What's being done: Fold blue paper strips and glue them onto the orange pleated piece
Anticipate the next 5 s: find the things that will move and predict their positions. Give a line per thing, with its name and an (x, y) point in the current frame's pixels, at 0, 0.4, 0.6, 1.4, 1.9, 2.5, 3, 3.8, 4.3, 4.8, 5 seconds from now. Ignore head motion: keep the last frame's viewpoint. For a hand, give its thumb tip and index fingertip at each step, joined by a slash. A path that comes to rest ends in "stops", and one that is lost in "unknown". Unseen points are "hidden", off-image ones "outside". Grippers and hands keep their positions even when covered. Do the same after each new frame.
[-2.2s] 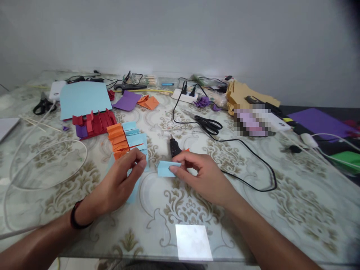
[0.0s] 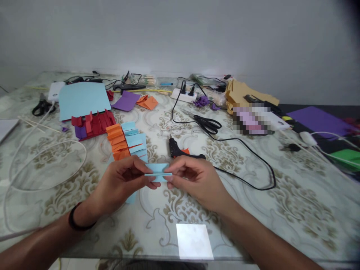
small folded blue paper strip: (158, 173) (158, 172) (158, 172) (155, 164) (148, 157) (147, 156) (149, 156) (159, 171) stops
left hand: (156, 178)/(149, 176) (154, 178)/(148, 177) (154, 176)/(150, 173) (148, 166)/(146, 167) (143, 160)/(139, 162) (142, 158)/(137, 159) (144, 160)/(137, 159) (152, 173)/(156, 172) (148, 171)/(151, 173) (147, 171)/(150, 173) (149, 174)/(158, 175)
right hand: (163, 177)/(165, 174) (164, 178)/(166, 175) (164, 177)/(166, 172) (172, 162)/(167, 165) (176, 158)/(171, 169) (179, 157)/(184, 178) (167, 169)/(168, 172) (165, 175)/(164, 173) (167, 177)/(161, 176) stops

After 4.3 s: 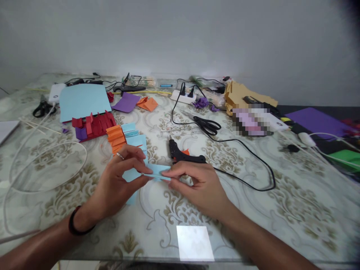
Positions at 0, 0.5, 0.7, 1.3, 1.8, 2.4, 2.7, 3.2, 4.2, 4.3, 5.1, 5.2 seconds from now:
small folded blue paper strip: (157, 173) (159, 173) (158, 175) (158, 172) (158, 172) (157, 168) (157, 172) (159, 176) (161, 180) (161, 179) (157, 186) (158, 188)
left hand: (149, 173)/(151, 174) (147, 172)/(150, 174) (149, 175)/(159, 176) (150, 174)/(147, 174) (148, 172)/(151, 173) (148, 167)/(147, 169) (148, 168)/(149, 172) (152, 174)/(152, 176) (153, 180)/(158, 181) (153, 179)/(158, 180) (115, 131)/(115, 129) (120, 137)/(117, 128)
right hand: (168, 178)/(161, 177) (170, 176)/(162, 177) (169, 177)/(161, 178) (170, 175)/(163, 176) (168, 176)/(162, 174) (167, 169)/(166, 168) (165, 171)/(165, 175) (164, 176)/(165, 178) (162, 182)/(162, 183) (162, 182)/(162, 184) (161, 184)/(160, 188) (159, 188)/(157, 186)

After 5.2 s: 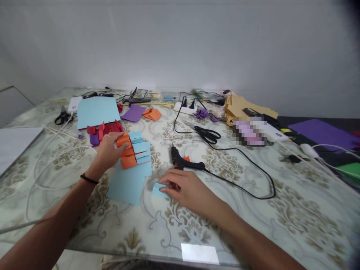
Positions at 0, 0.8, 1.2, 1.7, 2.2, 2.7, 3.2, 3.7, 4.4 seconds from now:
left hand: (128, 143)/(126, 135) (157, 183)/(155, 186) (158, 181)/(159, 184) (154, 187)/(154, 190) (154, 186)/(152, 192) (155, 185)/(153, 192) (154, 179)/(154, 186) (155, 180)/(155, 185) (141, 152)/(140, 157)
right hand: (161, 189)/(160, 187) (162, 182)/(161, 184) (163, 181)/(162, 185) (168, 175)/(171, 186) (162, 189)/(159, 191) (163, 188)/(160, 192) (162, 181)/(159, 184) (163, 181)/(162, 184) (161, 185)/(161, 190)

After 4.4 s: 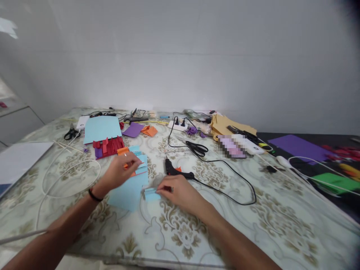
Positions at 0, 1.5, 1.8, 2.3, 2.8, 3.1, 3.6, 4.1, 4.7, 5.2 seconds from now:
small folded blue paper strip: (152, 194) (167, 216) stops
orange and blue pleated paper piece: (134, 160) (149, 168) (158, 173) (161, 188) (168, 184) stops
black hot glue gun: (175, 172) (177, 170) (184, 162) (194, 149) (190, 159) (185, 175) (188, 188) (183, 190) (184, 188) (186, 180)
left hand: (141, 162)/(140, 167) (144, 160)/(144, 155) (152, 167)/(152, 162) (157, 187)/(158, 180) (155, 182)/(162, 174) (154, 201)/(161, 195) (154, 199)/(162, 196) (153, 198)/(157, 199) (151, 183)/(154, 188) (155, 191)/(159, 193)
right hand: (157, 192)/(157, 195) (182, 175)/(176, 168) (186, 170)/(182, 163) (188, 155)/(191, 162) (182, 163)/(184, 165) (177, 178)/(184, 182) (176, 190)/(178, 190) (173, 190)/(176, 192) (172, 188)/(175, 191) (172, 183)/(172, 183)

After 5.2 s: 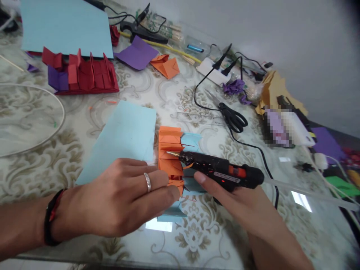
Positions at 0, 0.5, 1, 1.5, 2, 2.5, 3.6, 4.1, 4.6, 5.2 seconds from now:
black hot glue gun: (220, 170) (239, 183) (228, 185) (226, 185) (261, 174) (242, 171) (199, 179) (198, 181) (205, 183) (216, 186)
left hand: (167, 193)/(172, 194) (170, 172)/(170, 177) (174, 174)/(173, 177) (176, 176)/(171, 182) (157, 174)/(164, 183) (159, 173)/(161, 180) (144, 176)/(145, 182) (142, 175)/(144, 183) (141, 176)/(142, 183) (141, 175)/(140, 183)
right hand: (195, 171)/(190, 166) (208, 181)/(199, 187) (197, 184)/(192, 193) (189, 184)/(191, 198) (221, 175)/(211, 188) (213, 169)/(209, 178) (186, 177)/(194, 189) (188, 179)/(197, 192) (199, 182)/(207, 194) (209, 187)/(219, 198)

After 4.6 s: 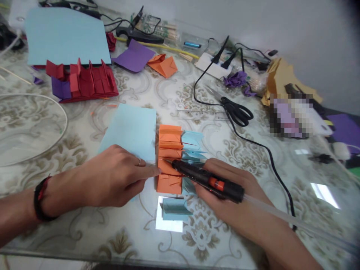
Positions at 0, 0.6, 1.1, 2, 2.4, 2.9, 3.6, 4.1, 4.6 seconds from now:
black hot glue gun: (208, 180) (221, 183) (228, 190) (227, 205) (229, 201) (219, 189) (203, 186) (207, 192) (207, 197)
left hand: (143, 176)/(146, 183) (144, 175)/(144, 183) (143, 174)/(153, 179) (144, 173)/(156, 178) (154, 185)/(153, 188) (154, 188)/(149, 190) (149, 187)/(146, 188) (151, 188)/(143, 192) (150, 191)/(148, 193)
right hand: (202, 179)/(211, 192) (213, 185)/(224, 195) (214, 186)/(226, 198) (225, 197)/(226, 208) (218, 193)/(224, 206) (196, 185)/(204, 192) (186, 184)/(199, 195) (188, 189)/(203, 201) (187, 193)/(204, 206)

